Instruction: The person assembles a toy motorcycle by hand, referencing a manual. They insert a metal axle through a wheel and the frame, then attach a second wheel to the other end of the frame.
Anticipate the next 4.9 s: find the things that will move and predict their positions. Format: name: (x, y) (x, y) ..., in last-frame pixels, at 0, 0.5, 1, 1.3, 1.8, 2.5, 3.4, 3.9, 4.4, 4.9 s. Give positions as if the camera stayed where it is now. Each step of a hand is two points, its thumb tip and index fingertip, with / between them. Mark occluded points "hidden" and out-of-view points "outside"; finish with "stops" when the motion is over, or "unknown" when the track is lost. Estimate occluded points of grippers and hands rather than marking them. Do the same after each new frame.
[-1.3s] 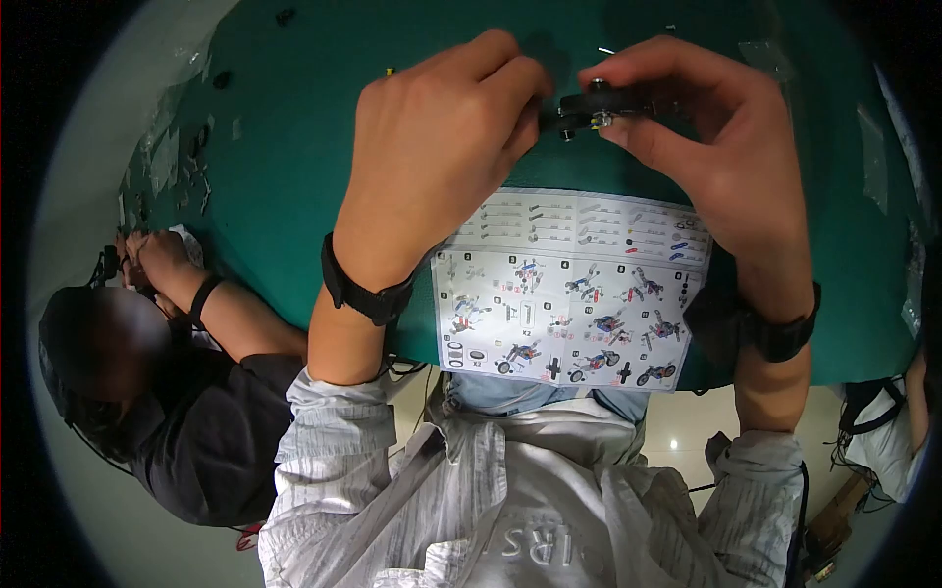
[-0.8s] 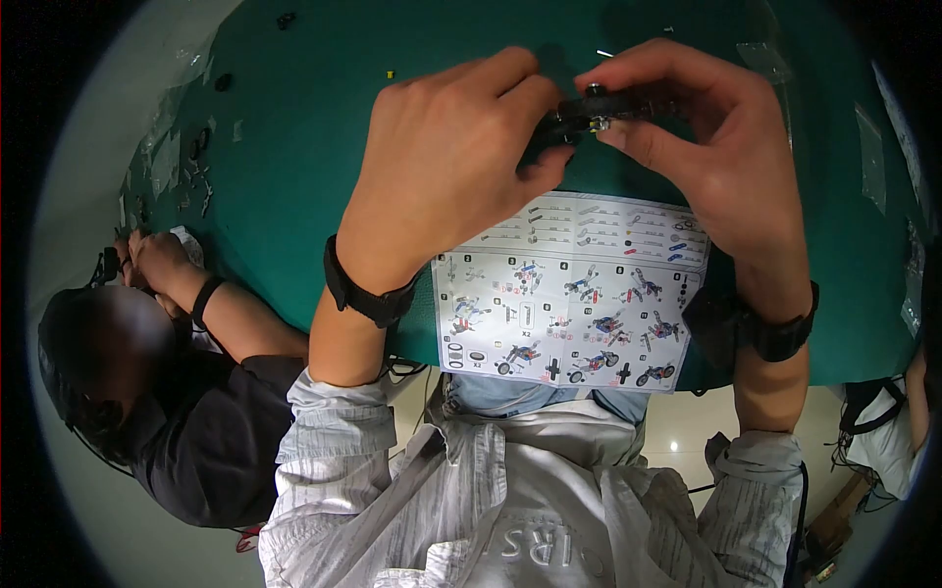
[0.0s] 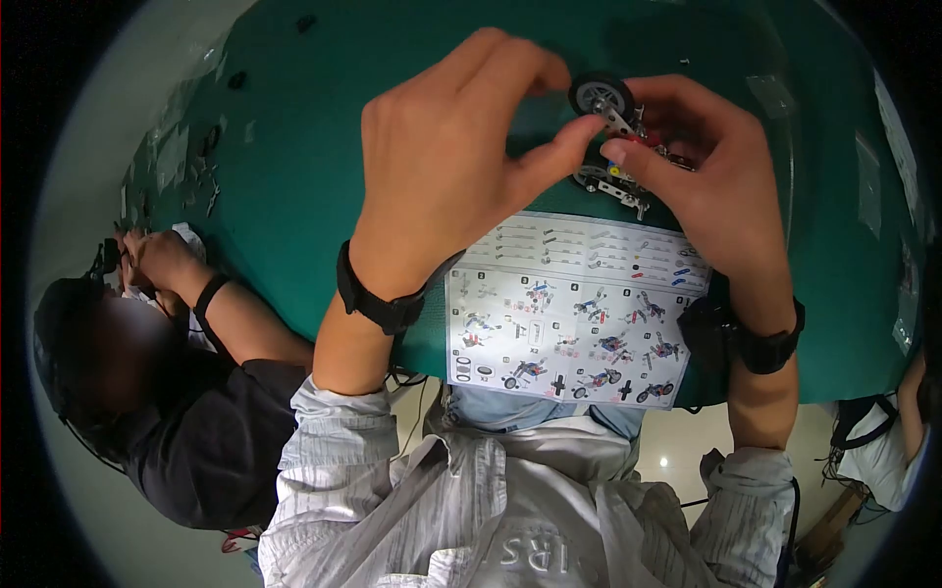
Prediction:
toy motorcycle assembly: (626, 154) (621, 157) (602, 152) (604, 148) (613, 133) (616, 143) (616, 134) (626, 141) (591, 159) (597, 178)
black toy wheel with gray hub: (601, 98) (591, 111) (594, 107) (597, 104) (608, 97) (603, 105) (618, 91) (593, 101) (598, 105) (591, 129)
small silver nut: (599, 104) hidden hidden hidden (591, 114) (591, 123) (570, 77) stops
left hand: (565, 133)/(553, 99) (551, 136)/(566, 114) (558, 118)/(546, 99) (576, 120)/(549, 117) (599, 114)/(558, 113) (574, 122)/(550, 125) (526, 76)/(514, 76) (587, 137)/(575, 62) (577, 127)/(571, 93) (574, 151)/(552, 124)
right hand: (614, 151)/(620, 100) (612, 154)/(606, 113) (596, 150)/(595, 111) (601, 153)/(602, 98) (610, 147)/(623, 86) (612, 150)/(621, 93) (625, 135)/(629, 80) (614, 154)/(615, 77) (605, 160)/(607, 83) (606, 172)/(598, 107)

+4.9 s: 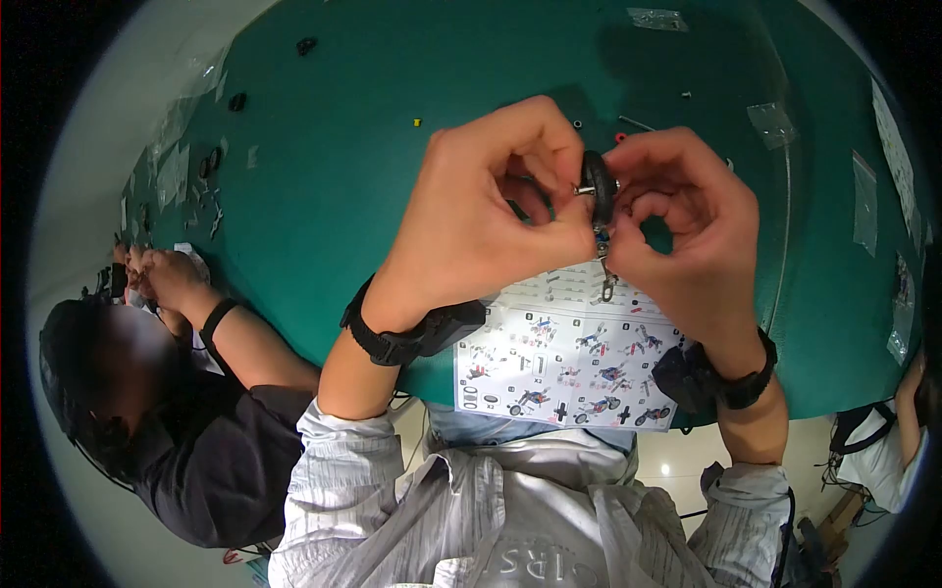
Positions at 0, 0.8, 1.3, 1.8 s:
black toy wheel with gray hub: (598, 185) (614, 184) (610, 171) (628, 168)
left hand: (580, 208)/(559, 182) (588, 214)/(584, 164) (604, 233)/(598, 147) (598, 215)/(596, 132)
right hand: (610, 226)/(605, 161) (622, 224)/(624, 155) (615, 233)/(620, 163) (621, 209)/(635, 144)

